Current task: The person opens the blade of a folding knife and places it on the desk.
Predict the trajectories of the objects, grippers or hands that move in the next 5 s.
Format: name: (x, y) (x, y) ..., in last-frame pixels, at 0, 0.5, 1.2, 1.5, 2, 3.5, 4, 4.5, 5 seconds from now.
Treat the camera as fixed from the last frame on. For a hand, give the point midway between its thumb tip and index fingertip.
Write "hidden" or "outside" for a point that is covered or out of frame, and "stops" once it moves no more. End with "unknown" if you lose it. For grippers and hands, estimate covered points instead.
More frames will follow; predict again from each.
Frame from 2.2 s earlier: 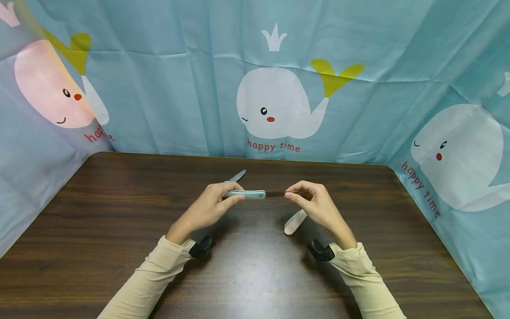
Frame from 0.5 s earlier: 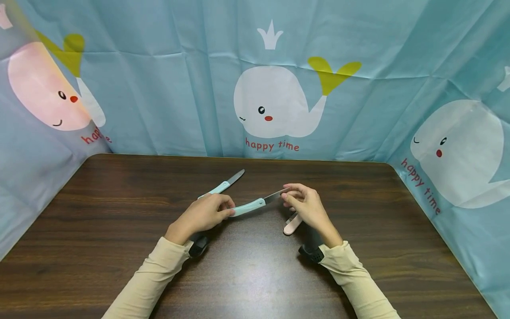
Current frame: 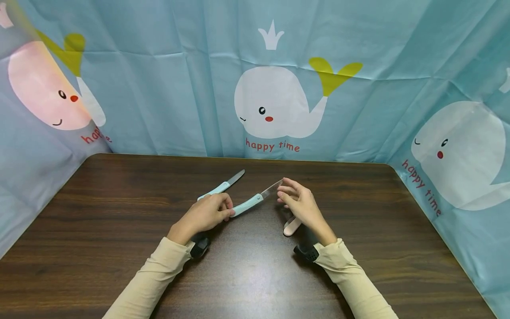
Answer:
light blue folding knife: (257, 199) (253, 190) stops
pink folding knife: (294, 225) (294, 225) (294, 225) (294, 225) (294, 225) (297, 228) (292, 230) (288, 226) (279, 221)
left hand: (227, 214) (228, 209) (230, 205) (232, 205) (243, 210) (277, 232) (275, 237) (271, 230) (262, 222)
right hand: (276, 186) (263, 179) (259, 180) (260, 180) (271, 186) (302, 220) (298, 226) (295, 225) (287, 223)

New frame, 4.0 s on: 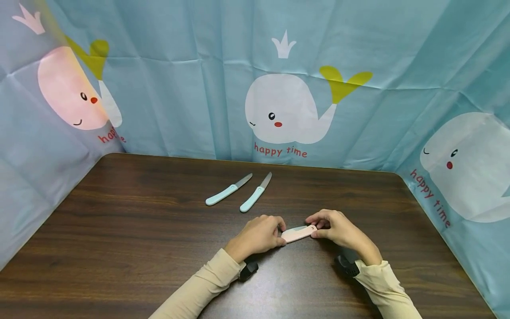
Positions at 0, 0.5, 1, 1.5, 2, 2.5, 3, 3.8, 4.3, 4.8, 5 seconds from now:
pink folding knife: (299, 233) (295, 229) (286, 224) (281, 228) (278, 226) (279, 225) (279, 225) (283, 226) (279, 225) stops
left hand: (281, 239) (278, 233) (269, 225) (265, 225) (262, 225) stops
right hand: (304, 230) (301, 229) (293, 226) (281, 221) (273, 225) (277, 220) (275, 219) (282, 212) stops

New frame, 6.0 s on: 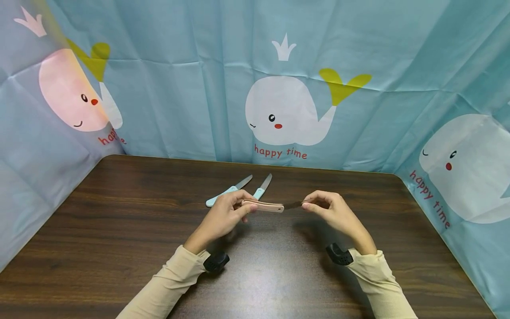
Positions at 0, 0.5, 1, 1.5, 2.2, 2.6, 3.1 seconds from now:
pink folding knife: (277, 207) (276, 206) (276, 204) (279, 203) (288, 205) (289, 198) (289, 196)
left hand: (253, 207) (252, 205) (250, 204) (251, 208) (262, 222) (268, 218) (274, 215)
right hand: (298, 208) (297, 212) (296, 210) (299, 204) (308, 188) (301, 180) (295, 183)

